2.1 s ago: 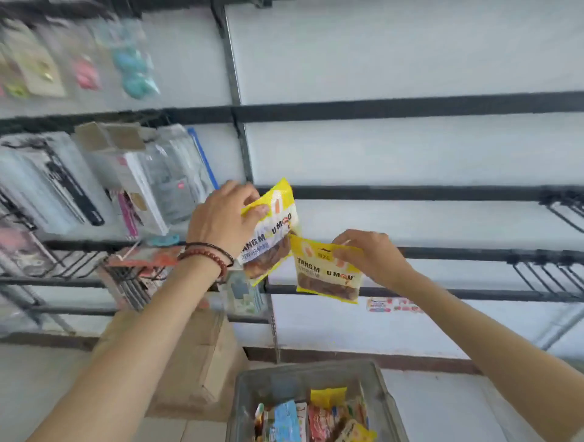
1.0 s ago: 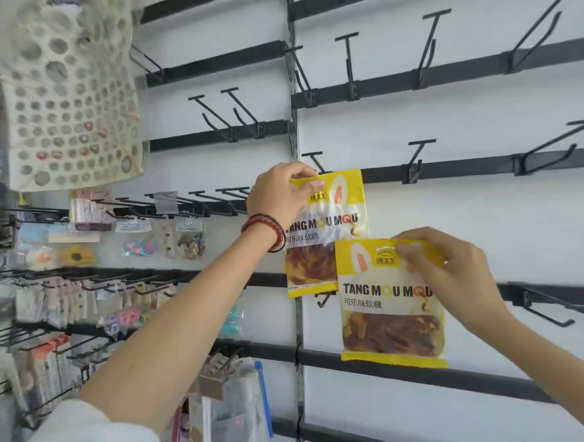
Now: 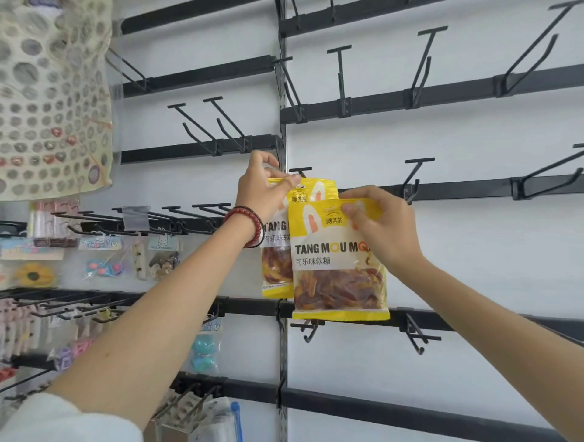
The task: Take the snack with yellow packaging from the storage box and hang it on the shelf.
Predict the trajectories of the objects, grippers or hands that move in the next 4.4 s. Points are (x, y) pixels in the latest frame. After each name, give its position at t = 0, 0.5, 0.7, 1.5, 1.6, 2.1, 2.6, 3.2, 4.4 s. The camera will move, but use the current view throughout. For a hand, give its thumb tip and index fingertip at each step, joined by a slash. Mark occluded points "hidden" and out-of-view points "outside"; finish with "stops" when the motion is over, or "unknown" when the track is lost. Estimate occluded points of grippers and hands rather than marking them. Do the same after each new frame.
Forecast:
yellow cola gummy bag: (277, 244) (265, 259) (265, 259) hidden hidden hidden hidden hidden hidden
yellow cola gummy bag: (339, 260) (326, 245) (320, 248) (305, 237) (305, 237) (309, 243) (310, 258) hidden hidden
left hand: (299, 172)/(278, 164) (300, 176)/(282, 165) (299, 180)/(282, 171) (284, 173)/(278, 185) (284, 176)/(278, 187) (288, 248)/(282, 242) outside outside outside
right hand: (345, 203)/(338, 198) (329, 188)/(328, 185) (323, 191)/(324, 190) (317, 181)/(320, 183) (318, 182)/(320, 181) (330, 253)/(335, 244) outside outside outside

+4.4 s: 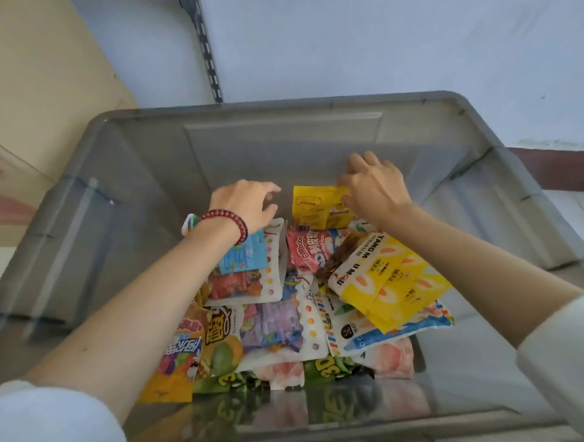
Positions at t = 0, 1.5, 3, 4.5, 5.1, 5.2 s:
yellow cola gummy bag: (321, 207) (314, 189) (257, 205) hidden hidden hidden
yellow cola gummy bag: (370, 266) (370, 266) (332, 221) hidden hidden hidden
left hand: (279, 195)/(282, 180) (283, 182)/(273, 125) (250, 166)/(241, 166) unknown
right hand: (340, 193)/(339, 179) (302, 155)/(293, 141) (318, 205)/(319, 189) unknown

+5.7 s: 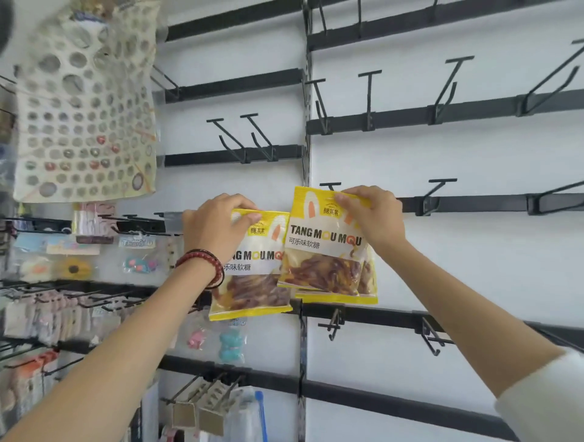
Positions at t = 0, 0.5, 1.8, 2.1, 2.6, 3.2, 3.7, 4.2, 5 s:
yellow cola gummy bag: (253, 264) (232, 274) (335, 250) (333, 253) (324, 244) stops
yellow cola gummy bag: (327, 242) (323, 248) hidden hidden (371, 254) hidden hidden hidden hidden
left hand: (259, 207)/(256, 212) (236, 219)/(236, 222) (326, 188)/(324, 197) (319, 210)/(318, 203) (310, 278)/(310, 267) outside outside outside outside
right hand: (337, 190)/(336, 195) (337, 198)/(334, 206) (358, 196)/(350, 199) (356, 223)/(353, 222) (367, 329)/(366, 322) outside outside outside outside

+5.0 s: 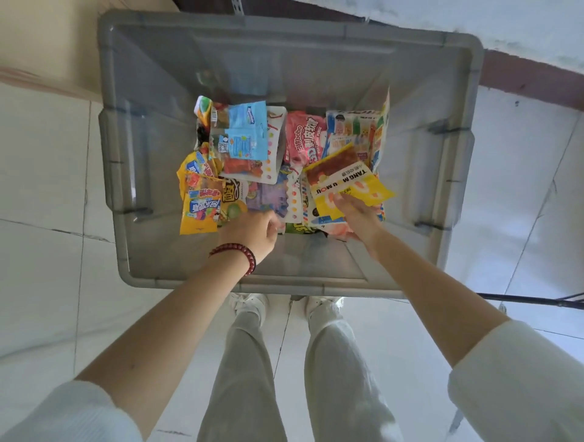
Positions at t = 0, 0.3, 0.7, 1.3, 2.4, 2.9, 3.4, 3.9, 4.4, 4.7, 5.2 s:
yellow bear gummy bag: (339, 180) (339, 176) (308, 187) (283, 224) (256, 276) hidden hidden hidden hidden hidden hidden
yellow bear gummy bag: (372, 190) (372, 175) (320, 178) (298, 218) (391, 354) hidden hidden hidden hidden hidden hidden
left hand: (271, 219)/(275, 217) (270, 204)/(273, 205) (276, 203)/(283, 192) (264, 228)/(276, 208) (247, 310)/(194, 288) unknown
right hand: (335, 194)/(340, 194) (335, 181)/(342, 184) (307, 224)/(314, 198) (303, 231)/(290, 223) (338, 288)/(333, 310) unknown

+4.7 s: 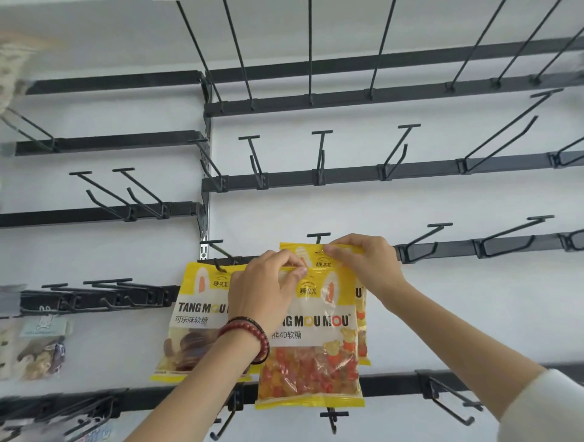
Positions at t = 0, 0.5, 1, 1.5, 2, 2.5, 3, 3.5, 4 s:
yellow bear gummy bag: (310, 335) (316, 330) (324, 310) (320, 310) (318, 312) (320, 303) stops
yellow bear gummy bag: (358, 303) (373, 337) hidden hidden hidden hidden hidden hidden hidden
left hand: (304, 263)/(304, 271) (316, 261)/(315, 269) (316, 241)/(316, 249) (318, 236)/(316, 246) (308, 283)/(308, 277) (327, 396)/(326, 387) outside outside unknown
right hand: (323, 244)/(325, 250) (325, 243)/(325, 250) (338, 243)/(334, 241) (338, 242)/(334, 243) (331, 291)/(335, 259) (335, 422)/(340, 388) outside outside unknown

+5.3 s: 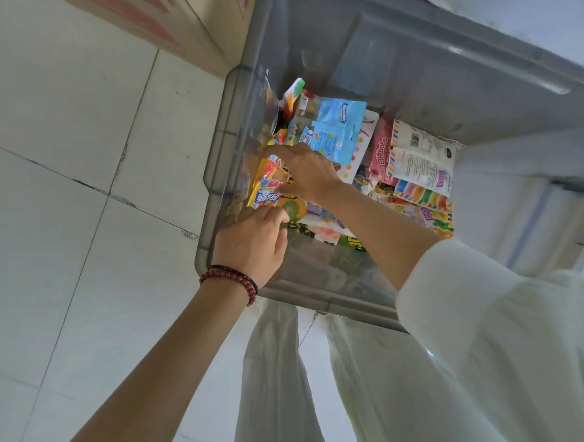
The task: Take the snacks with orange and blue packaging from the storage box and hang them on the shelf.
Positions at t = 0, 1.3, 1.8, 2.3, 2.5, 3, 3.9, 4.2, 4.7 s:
orange and blue candy bag: (266, 191) (376, 191) hidden hidden hidden hidden hidden hidden hidden
orange and blue candy bag: (276, 157) (574, 222) hidden hidden hidden hidden hidden hidden hidden
left hand: (281, 228)/(283, 221) (377, 172)/(358, 159) unknown
right hand: (277, 192)/(266, 155) (469, 194)/(476, 183) unknown

